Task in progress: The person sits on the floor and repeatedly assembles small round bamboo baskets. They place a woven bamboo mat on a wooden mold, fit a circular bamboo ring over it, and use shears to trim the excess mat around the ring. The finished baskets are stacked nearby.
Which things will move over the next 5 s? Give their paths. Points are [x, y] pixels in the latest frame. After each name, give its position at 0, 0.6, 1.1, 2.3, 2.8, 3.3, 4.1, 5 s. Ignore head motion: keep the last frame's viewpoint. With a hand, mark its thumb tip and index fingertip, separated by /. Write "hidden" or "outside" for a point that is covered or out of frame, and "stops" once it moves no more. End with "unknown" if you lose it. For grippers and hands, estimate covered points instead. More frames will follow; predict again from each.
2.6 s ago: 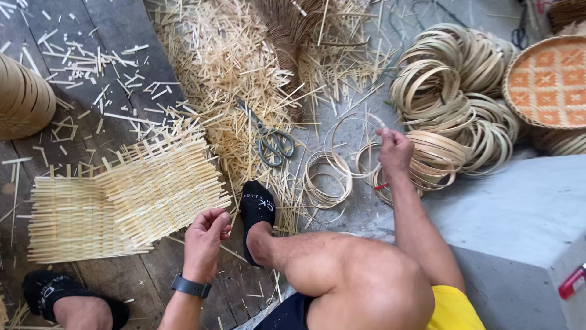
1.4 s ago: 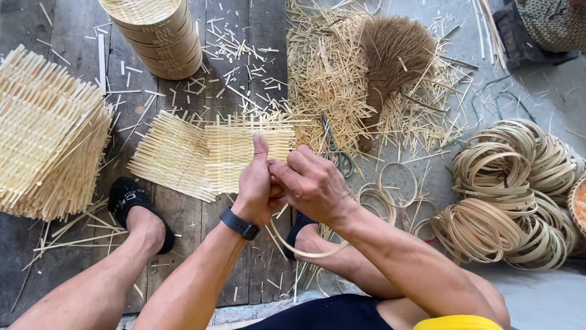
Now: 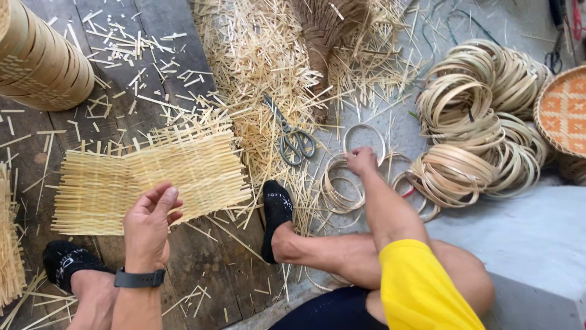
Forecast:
pale bamboo ring: [364, 146] [348, 148] [210, 181] [175, 199] [164, 191] [186, 177] [188, 179] [175, 185]
woven bamboo mat: [190, 172] [190, 172] [190, 172] [190, 172] [190, 172] [190, 172] [190, 172] [176, 180]
left hand: [170, 192]/[170, 187] [184, 190]/[183, 182] [184, 153]/[186, 139] [109, 171]/[124, 178] [103, 171]/[122, 178] [156, 186]/[150, 184] [159, 188]/[150, 187] [161, 157]/[156, 153]
right hand: [345, 154]/[353, 152] [334, 153]/[339, 153] [227, 144]/[217, 129] [220, 135]/[211, 155] [213, 150]/[206, 154] [219, 160]/[221, 153] [220, 161]/[223, 156] [196, 212]/[178, 160]

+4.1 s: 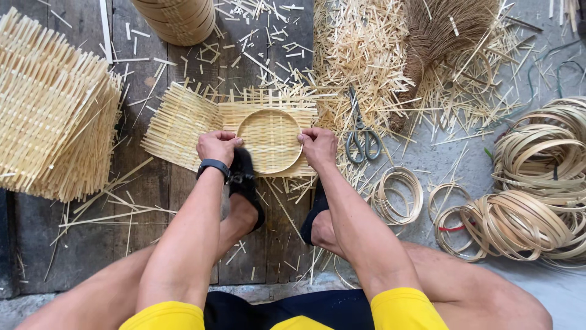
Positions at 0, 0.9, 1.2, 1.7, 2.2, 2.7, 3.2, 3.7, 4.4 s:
pale bamboo ring: [269, 141] [263, 143] [277, 140] [277, 138] [275, 138] [274, 144] [272, 145] [276, 137] [284, 136]
woven bamboo mat: [269, 139] [259, 127] [271, 107] [270, 103] [268, 102] [274, 115] [284, 146] [298, 107] [305, 101]
grey metal shears: [360, 132] [360, 132] [360, 132] [360, 132] [360, 132] [360, 132] [360, 132] [362, 137] [366, 108]
heap of bamboo trimmings: [363, 57] [363, 57] [363, 57] [363, 57] [363, 57] [363, 57] [363, 57] [363, 57] [380, 38]
left hand: [239, 140]/[232, 137] [255, 114]/[251, 109] [269, 108]/[269, 105] [272, 112]/[271, 105] [272, 104]/[270, 108] [264, 101]/[268, 110] [263, 171]/[269, 163] [295, 154]/[266, 119] [303, 153]/[272, 120]
right hand: [300, 136]/[303, 132] [268, 173]/[270, 121] [260, 170]/[264, 123] [258, 162]/[261, 127] [272, 105]/[282, 109] [291, 97]/[282, 117] [372, 158]/[378, 163] [361, 158]/[364, 152] [359, 120]/[363, 126]

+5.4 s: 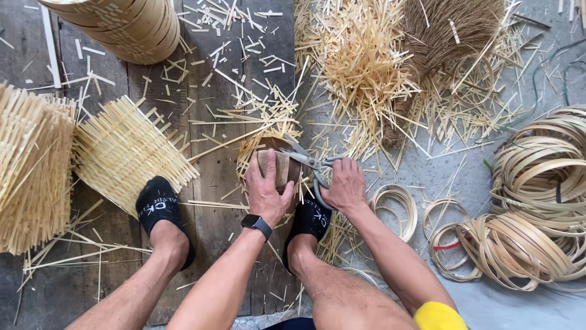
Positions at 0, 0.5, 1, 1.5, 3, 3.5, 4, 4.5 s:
woven bamboo mat: [271, 163] [273, 169] [270, 169] [268, 170] [268, 168] [269, 171] [270, 176] [271, 176]
grey metal shears: [313, 164] [315, 159] [318, 161] [323, 160] [311, 158] [313, 160] [317, 163] [354, 143]
left hand: [291, 184]/[269, 149] [278, 193]/[273, 148] [278, 196]/[280, 155] [275, 195]/[283, 164] [288, 183]/[268, 149] [283, 191]/[279, 154] [280, 202]/[288, 170] [260, 148]/[249, 141]
right hand: [318, 183]/[337, 172] [325, 169]/[337, 160] [335, 165]/[340, 162] [335, 165]/[342, 159] [321, 171]/[335, 158] [329, 168]/[335, 161] [324, 173]/[340, 163] [350, 169]/[370, 153]

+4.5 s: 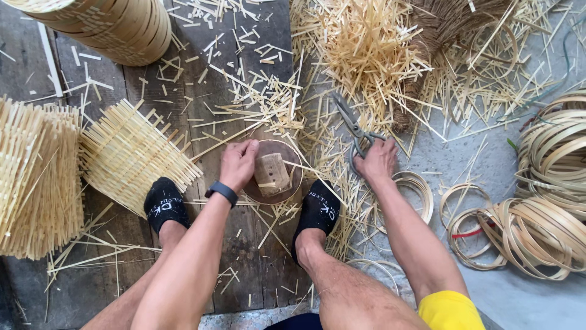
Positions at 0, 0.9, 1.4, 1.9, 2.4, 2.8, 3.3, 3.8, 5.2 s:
pale bamboo ring: [272, 171] [277, 175] [273, 166] [266, 163] [282, 159] [281, 154] [241, 166] [200, 80] outside
woven bamboo mat: [272, 171] [277, 175] [273, 166] [266, 163] [282, 157] [281, 151] [244, 166] [201, 80] outside
round wooden mold with block handle: [272, 172] [277, 177] [272, 164] [270, 161] [294, 171] [289, 169] [352, 157] [353, 157] [267, 162]
grey metal shears: [357, 134] [333, 145] stops
left hand: [259, 144]/[249, 137] [250, 174]/[244, 171] [251, 180]/[252, 178] [247, 178]/[249, 172] [284, 161]/[277, 151] [260, 146]/[265, 144] [243, 153]/[227, 142] [191, 128]/[207, 113] [236, 147]/[234, 141]
right hand: [355, 160]/[377, 142] [305, 182]/[306, 176] [301, 178]/[300, 176] [308, 172]/[305, 175] [285, 177]/[297, 160] [285, 176]/[293, 163] [343, 164]/[370, 140] [344, 162]/[369, 139] [286, 154]/[283, 154]

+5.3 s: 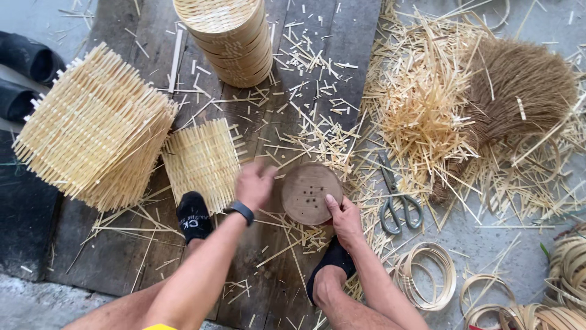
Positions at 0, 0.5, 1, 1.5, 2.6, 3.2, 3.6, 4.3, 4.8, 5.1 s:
woven bamboo mat: [201, 165] [225, 161] [313, 199] [311, 195] [309, 192] [305, 189] [301, 192] [318, 209] stops
thin bamboo ring: hidden hidden hidden hidden hidden hidden hidden [431, 296] [360, 309] [338, 213]
left hand: [272, 168]/[259, 159] [210, 174]/[198, 172] [301, 235]/[315, 226] [305, 204]/[316, 183] [277, 188]/[260, 172] [296, 224]/[294, 225] [296, 231]/[296, 232] [400, 272]/[409, 256] [339, 194]/[339, 245] [284, 172]/[314, 184]
right hand: [328, 197]/[323, 198] [327, 206]/[323, 213] [353, 201]/[343, 197] [340, 203]/[342, 197] [338, 203]/[344, 196] [335, 201]/[342, 193] [406, 244]/[417, 243] [432, 292]/[435, 274] [350, 256]/[345, 244] [432, 204]/[391, 200]

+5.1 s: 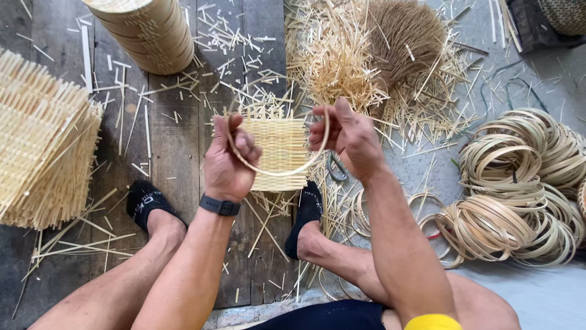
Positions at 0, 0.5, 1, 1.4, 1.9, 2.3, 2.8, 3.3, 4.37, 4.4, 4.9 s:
woven bamboo mat: [272, 152] [272, 152] [272, 152] [272, 152] [272, 152] [272, 152] [272, 152] [267, 135] [266, 138] [264, 138] [262, 145]
thin bamboo ring: [278, 139] [282, 173] [263, 155] [258, 159] [258, 159] [259, 159] [260, 165] [265, 158] [266, 155] [264, 155] [258, 157]
left hand: [221, 117]/[251, 123] [256, 127]/[245, 140] [232, 143]/[227, 138] [227, 157]/[224, 151] [229, 158]/[224, 153] [229, 156]/[225, 153] [230, 160]/[227, 156] [257, 129]/[257, 126] [258, 122]/[257, 126] [258, 122]/[256, 126] [262, 138]/[257, 127]
right hand: [345, 104]/[316, 116] [310, 133]/[323, 158] [295, 153]/[297, 150] [288, 153]/[289, 149] [289, 154]/[291, 151] [289, 156]/[291, 153] [288, 161]/[292, 156] [248, 185]/[251, 141] [263, 123]/[269, 130] [263, 121]/[270, 133] [309, 108]/[298, 123]

